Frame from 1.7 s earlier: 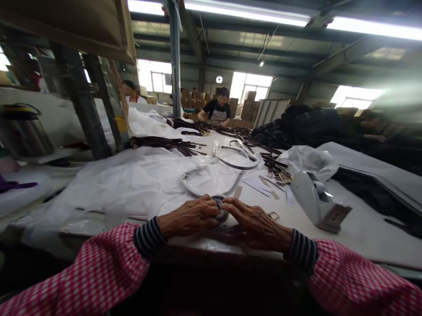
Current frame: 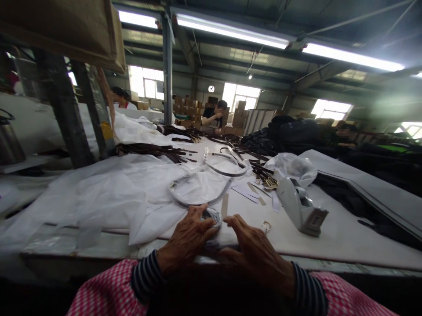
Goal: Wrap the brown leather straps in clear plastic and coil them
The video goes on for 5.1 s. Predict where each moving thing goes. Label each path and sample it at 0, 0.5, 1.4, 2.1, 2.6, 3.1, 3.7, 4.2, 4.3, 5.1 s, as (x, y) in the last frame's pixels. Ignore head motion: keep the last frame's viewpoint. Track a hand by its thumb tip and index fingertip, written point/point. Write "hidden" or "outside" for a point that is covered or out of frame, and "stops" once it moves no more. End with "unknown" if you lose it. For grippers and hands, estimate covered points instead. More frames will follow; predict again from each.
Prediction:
coiled plastic-wrapped leather strap: (211, 221) (214, 227) (212, 225) (216, 211) (214, 210) (217, 193) (215, 194) (216, 193) (216, 193) (222, 200)
cardboard strip: (225, 206) (225, 206) (225, 206) (225, 206) (225, 206) (225, 206) (238, 205) (241, 204) (241, 204) (248, 210)
left hand: (212, 232)/(215, 232) (208, 237)/(216, 238) (210, 242)/(218, 235) (214, 225)/(216, 220) (215, 223)/(216, 219) (217, 192)/(209, 201) (211, 184)/(214, 182) (211, 185)/(214, 181) (212, 185)/(214, 182) (219, 191)/(222, 191)
right hand: (224, 251)/(221, 228) (226, 228)/(228, 225) (221, 231)/(218, 228) (219, 223)/(217, 222) (218, 223)/(216, 222) (239, 197)/(239, 203) (239, 206)/(236, 203) (249, 205)/(247, 210) (249, 206)/(248, 210) (262, 192)/(264, 189)

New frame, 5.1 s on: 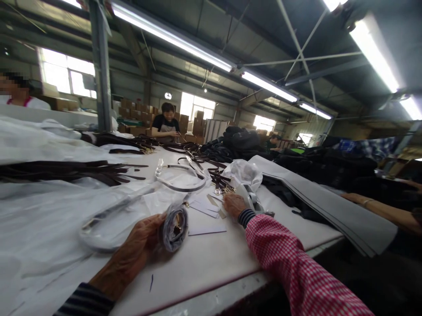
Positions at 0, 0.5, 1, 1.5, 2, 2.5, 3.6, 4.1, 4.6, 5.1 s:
coiled plastic-wrapped leather strap: (175, 228) (175, 227) (169, 221) (167, 226) (169, 222) (168, 229) (178, 239) (177, 230) (175, 230) (172, 230)
cardboard strip: (216, 198) (215, 197) (198, 202) (179, 240) (167, 226) (168, 240) hidden hidden hidden hidden
left hand: (170, 217)/(175, 216) (171, 215)/(177, 217) (161, 210)/(166, 207) (164, 211)/(169, 214) (167, 213)/(168, 219) (171, 216)/(167, 227) (180, 250)/(178, 239) (183, 247)/(179, 243) (187, 243)/(178, 243) (174, 236)/(171, 242)
right hand: (221, 203)/(223, 199) (218, 198)/(218, 198) (208, 203)/(210, 209) (188, 233)/(195, 240) (173, 221)/(181, 227) (187, 232)/(181, 237) (184, 242)/(181, 238) (183, 240)/(182, 243) (180, 232)/(184, 240) (181, 229)/(182, 236)

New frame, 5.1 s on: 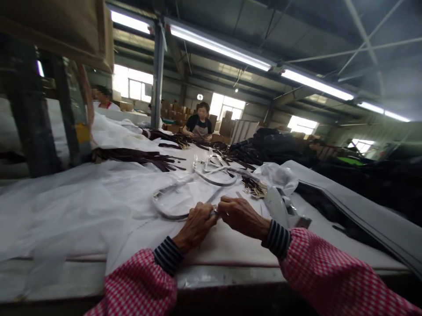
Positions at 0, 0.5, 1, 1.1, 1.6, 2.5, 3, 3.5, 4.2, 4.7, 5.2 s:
coiled plastic-wrapped leather strap: (215, 212) (216, 206) (218, 212) (218, 213) (217, 210) (209, 205) (211, 203) (211, 208) (215, 208) (211, 210) (206, 212)
piece of clear tape: hidden hidden (295, 203) (309, 205) (303, 213) (315, 242) (220, 203) (213, 202) hidden hidden hidden
left hand: (217, 216)/(214, 221) (213, 209)/(213, 214) (216, 217)/(215, 214) (216, 217)/(216, 215) (216, 212)/(213, 209) (211, 201)/(209, 199) (212, 203)/(211, 201) (213, 201)/(211, 202) (216, 208)/(212, 208) unknown
right hand: (222, 212)/(223, 218) (227, 226)/(216, 204) (296, 210)/(291, 208) (313, 210)/(311, 214) (306, 215)/(307, 217) (312, 233)/(321, 239) (221, 204)/(226, 213) (216, 202)/(220, 211) (213, 204)/(213, 210) unknown

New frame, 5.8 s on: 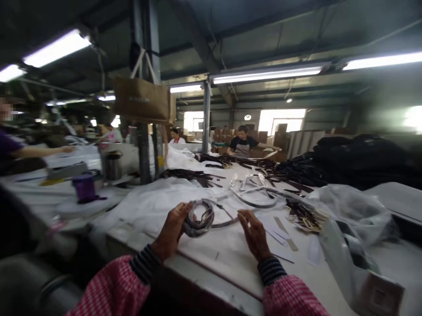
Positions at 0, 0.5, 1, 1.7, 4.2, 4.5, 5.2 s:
coiled plastic-wrapped leather strap: (198, 218) outside hidden hidden hidden hidden hidden
long plastic-wrapped leather strap: (255, 202) (255, 202) (255, 202) (256, 206) hidden hidden (313, 273)
left hand: (195, 205)/(193, 214) outside (150, 258)/(149, 255) (215, 223)/(220, 228) unknown
right hand: (239, 217)/(237, 218) (231, 226)/(233, 231) (229, 222)/(234, 236) (244, 207)/(244, 208) unknown

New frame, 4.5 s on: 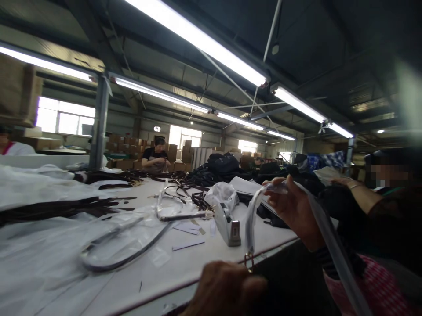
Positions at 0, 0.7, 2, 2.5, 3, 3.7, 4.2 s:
long plastic-wrapped leather strap: (278, 206) (209, 236) (180, 258) (175, 250) (163, 278) (176, 277) (167, 257)

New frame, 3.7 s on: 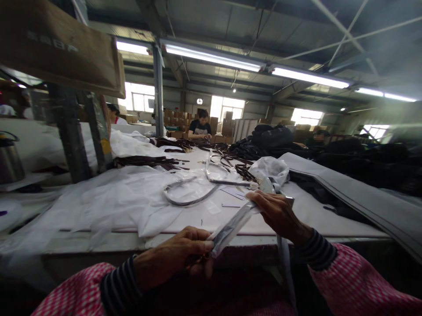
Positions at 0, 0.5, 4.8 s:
long plastic-wrapped leather strap: (232, 227) (227, 210) (216, 182)
left hand: (218, 244)/(218, 259) (226, 187)/(232, 190) (213, 170)/(224, 174)
right hand: (258, 201)/(247, 199) (222, 232)/(216, 250) unknown

